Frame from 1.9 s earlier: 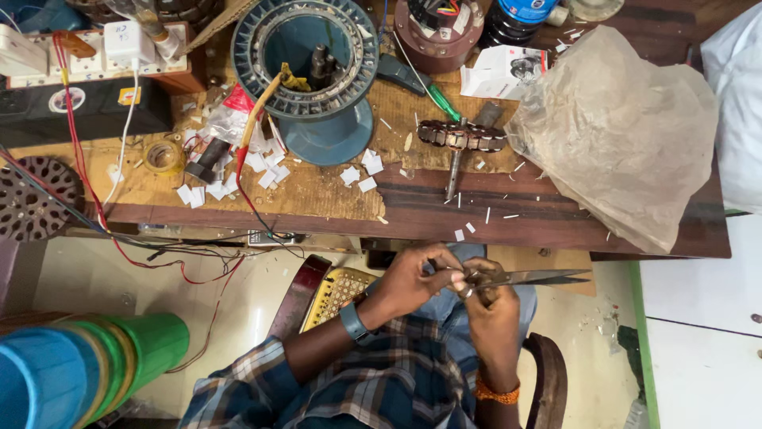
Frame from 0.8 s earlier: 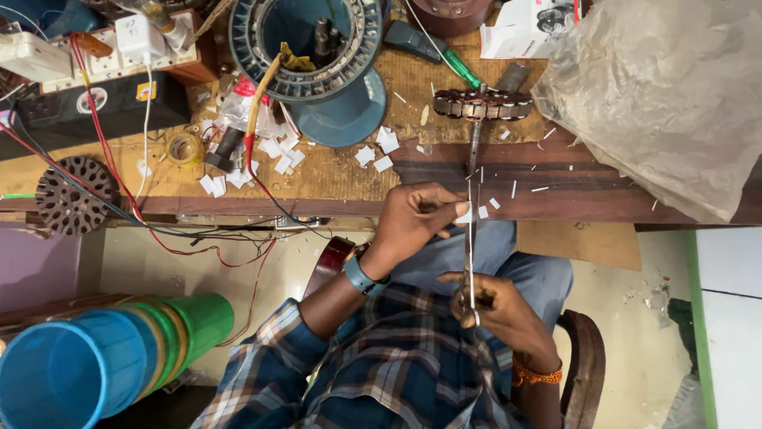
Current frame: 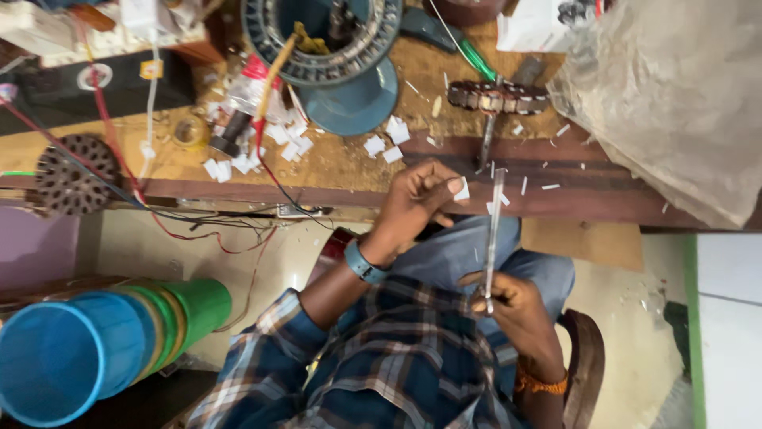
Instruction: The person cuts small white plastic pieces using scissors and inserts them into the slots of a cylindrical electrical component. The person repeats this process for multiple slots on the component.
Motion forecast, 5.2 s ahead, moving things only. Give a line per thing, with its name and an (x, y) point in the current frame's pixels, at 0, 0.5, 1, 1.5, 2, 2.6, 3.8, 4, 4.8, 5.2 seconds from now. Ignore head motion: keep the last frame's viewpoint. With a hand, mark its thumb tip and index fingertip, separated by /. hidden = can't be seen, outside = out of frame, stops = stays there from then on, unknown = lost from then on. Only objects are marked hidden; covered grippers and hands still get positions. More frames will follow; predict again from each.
metal scissors: (493, 242) (486, 243) (468, 252) (496, 245) (579, 138) stops
small white plastic piece: (461, 189) (471, 191) (466, 195) (453, 183) (454, 202) (469, 219) (484, 218) (488, 218) (490, 226) (472, 226)
left hand: (462, 181)/(463, 180) (465, 190)/(474, 178) (458, 191)/(461, 189) (449, 178)/(455, 175) (449, 205)/(451, 186) (463, 217)/(467, 213) (469, 222)/(474, 212) (479, 222)/(480, 210) (488, 225)/(488, 224) (461, 228)/(458, 224)
right hand: (468, 302)/(462, 284) (459, 296)/(452, 271) (455, 309)/(443, 285) (485, 300)/(482, 284) (587, 182)/(594, 161) (480, 221)/(485, 212) (486, 217)/(491, 207) (497, 216)/(503, 209) (492, 225)/(505, 221) (477, 228)/(478, 217)

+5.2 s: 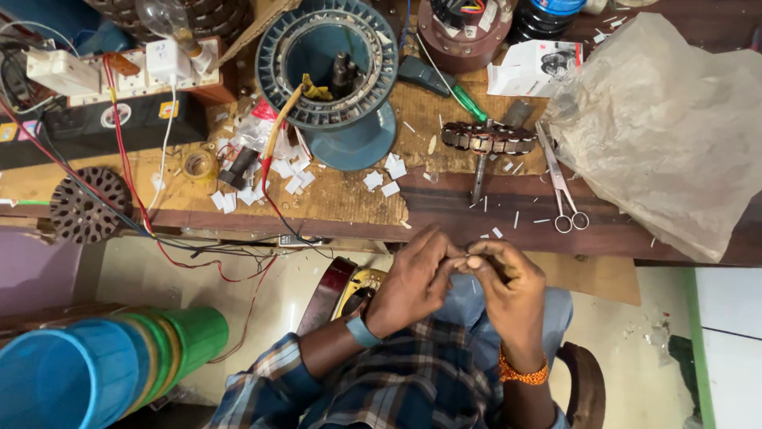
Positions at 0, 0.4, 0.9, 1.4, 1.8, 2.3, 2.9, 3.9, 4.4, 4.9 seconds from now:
copper-wound stator with shaft: (488, 139) (488, 139) (488, 139) (488, 139) (497, 142) (483, 163) (489, 175) stops
small white plastic piece: (467, 257) (467, 264) (448, 289) (510, 280) (575, 266) (493, 188) (499, 193) (512, 176) stops
left hand: (456, 259)/(453, 255) (457, 267)/(459, 258) (435, 292)/(435, 280) (466, 216)/(485, 186) (492, 158)/(504, 87) (493, 178)/(504, 99) (488, 186)/(507, 152) (498, 181)/(514, 150) (501, 180)/(514, 150) (501, 178)/(512, 156)
right hand: (472, 259)/(473, 248) (471, 267)/(475, 260) (455, 286)/(456, 281) (514, 287)/(512, 279) (573, 272)/(573, 268) (502, 185)/(506, 185) (500, 188)/(514, 187) (540, 186)/(527, 173) (528, 175)/(529, 163) (526, 177)/(526, 167)

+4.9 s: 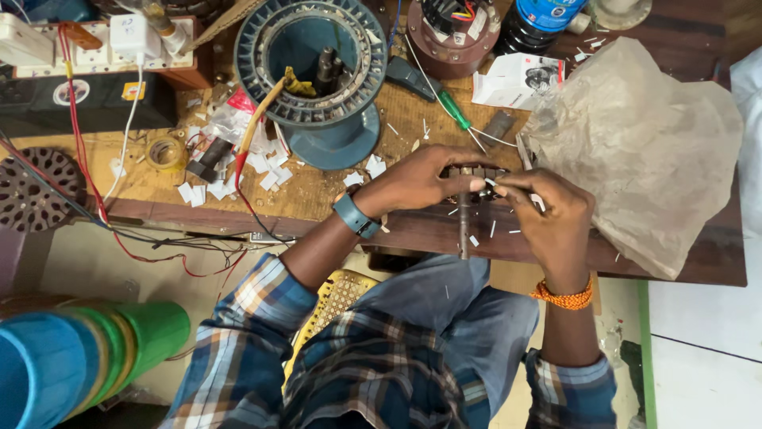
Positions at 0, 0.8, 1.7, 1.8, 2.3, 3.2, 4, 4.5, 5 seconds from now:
copper-wound stator with shaft: (473, 180) (485, 182) (480, 202) (472, 198) (467, 198) (458, 199) (461, 152) stops
small white plastic piece: (489, 182) (492, 178) (478, 204) (477, 202) (468, 203) (460, 204) hidden hidden hidden
small white plastic piece: hidden hidden hidden hidden hidden hidden hidden (370, 196) (369, 243)
left hand: (481, 187)/(492, 165) (487, 185)/(504, 154) (468, 214)/(488, 185) (469, 214)/(489, 178) (467, 210)/(469, 175) (457, 213)/(463, 173) (456, 184)/(458, 116) (363, 234)/(373, 202) (365, 252)/(369, 230)
right hand: (505, 188)/(505, 178) (511, 191)/(499, 183) (484, 206)/(505, 183) (481, 208)/(498, 179) (477, 208)/(490, 180) (471, 212)/(484, 183) (494, 247)/(485, 236) (489, 248)/(482, 240) (404, 249)/(401, 235)

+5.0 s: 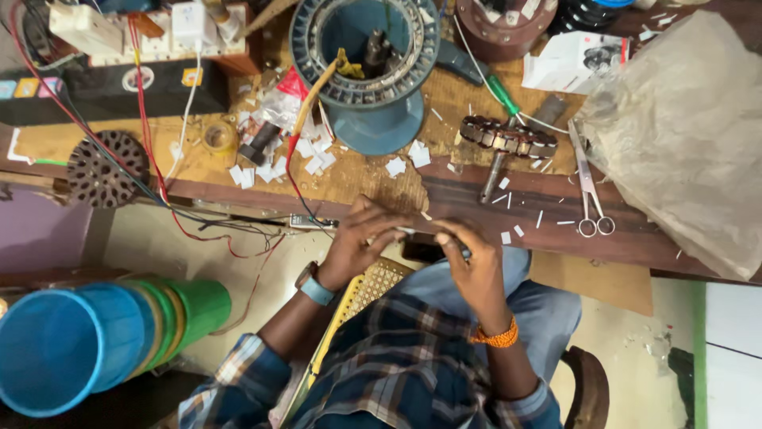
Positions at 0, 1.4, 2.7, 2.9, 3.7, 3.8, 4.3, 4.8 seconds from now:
metal scissors: (586, 181) (586, 226) (484, 275) (562, 270) (531, 261) (521, 267) (564, 261) (482, 287)
small white plastic piece: (407, 230) (455, 274) (466, 226) (453, 229) (472, 282) (472, 281) (476, 269) (472, 247)
left hand: (403, 240)/(408, 218) (453, 274)/(465, 257) (465, 218)/(468, 215) (463, 237)/(474, 222) (468, 283)/(470, 279) (469, 282)/(469, 279) (477, 272)/(486, 261) (470, 242)/(471, 241)
right hand: (442, 238)/(440, 224) (586, 273)/(612, 249) (460, 331)/(453, 312) (506, 297)/(496, 274) (471, 286)/(481, 275) (470, 287)/(480, 272) (487, 281)/(497, 269) (452, 355)/(443, 310)

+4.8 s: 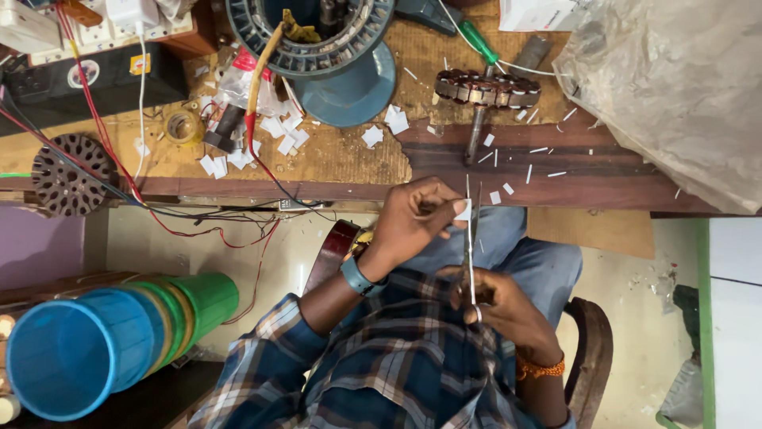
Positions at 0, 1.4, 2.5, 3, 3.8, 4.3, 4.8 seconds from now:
metal scissors: (470, 253) (487, 235) (510, 239) (482, 249) (470, 257) (520, 282) (575, 136)
small white plastic piece: (463, 211) (465, 194) (453, 182) (471, 208) (469, 220) (464, 209) (461, 223)
left hand: (460, 206)/(462, 205) (456, 194)/(463, 186) (449, 189)/(450, 187) (466, 207)/(471, 190) (465, 216)/(466, 220) (460, 204)/(464, 204) (456, 225)/(455, 225)
right hand: (453, 321)/(442, 277) (456, 298)/(453, 258) (471, 298)/(471, 281) (453, 311)/(451, 273) (456, 324)/(447, 286) (513, 315)/(513, 287) (589, 176)/(593, 155)

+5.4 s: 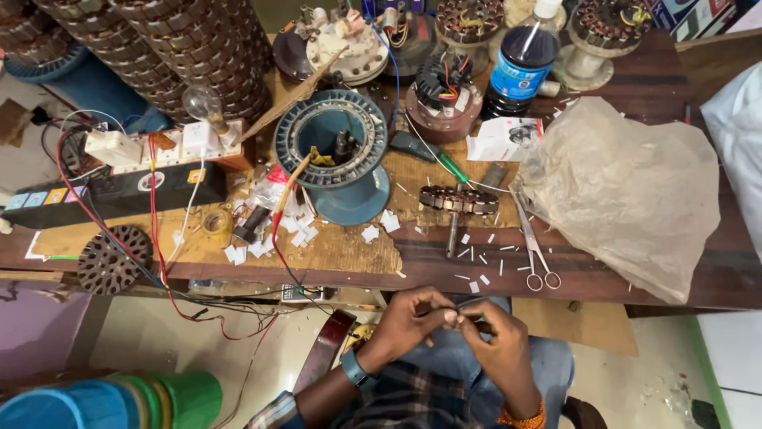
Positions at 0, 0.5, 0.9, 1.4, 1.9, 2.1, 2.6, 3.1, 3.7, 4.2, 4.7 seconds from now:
small white plastic piece: (456, 315) (449, 307) (458, 297) (472, 302) (451, 316) (461, 323) (458, 319) (454, 314) (473, 325) (532, 207) (448, 167)
left hand: (451, 313)/(453, 312) (443, 303)/(445, 305) (449, 302)/(449, 298) (463, 301)/(463, 292) (447, 312)/(449, 308) (456, 322)/(457, 319) (448, 315)/(445, 312) (450, 314)/(451, 303) (456, 325)/(462, 301) (443, 255)/(451, 216) (440, 256)/(468, 242)
right hand: (460, 318)/(462, 311) (459, 309)/(459, 296) (460, 298)/(458, 292) (480, 300)/(486, 287) (456, 316)/(465, 308) (463, 326)/(475, 322) (470, 319)/(467, 312) (463, 317)/(467, 311) (479, 322)/(481, 321) (530, 210)/(536, 209) (456, 172)/(458, 167)

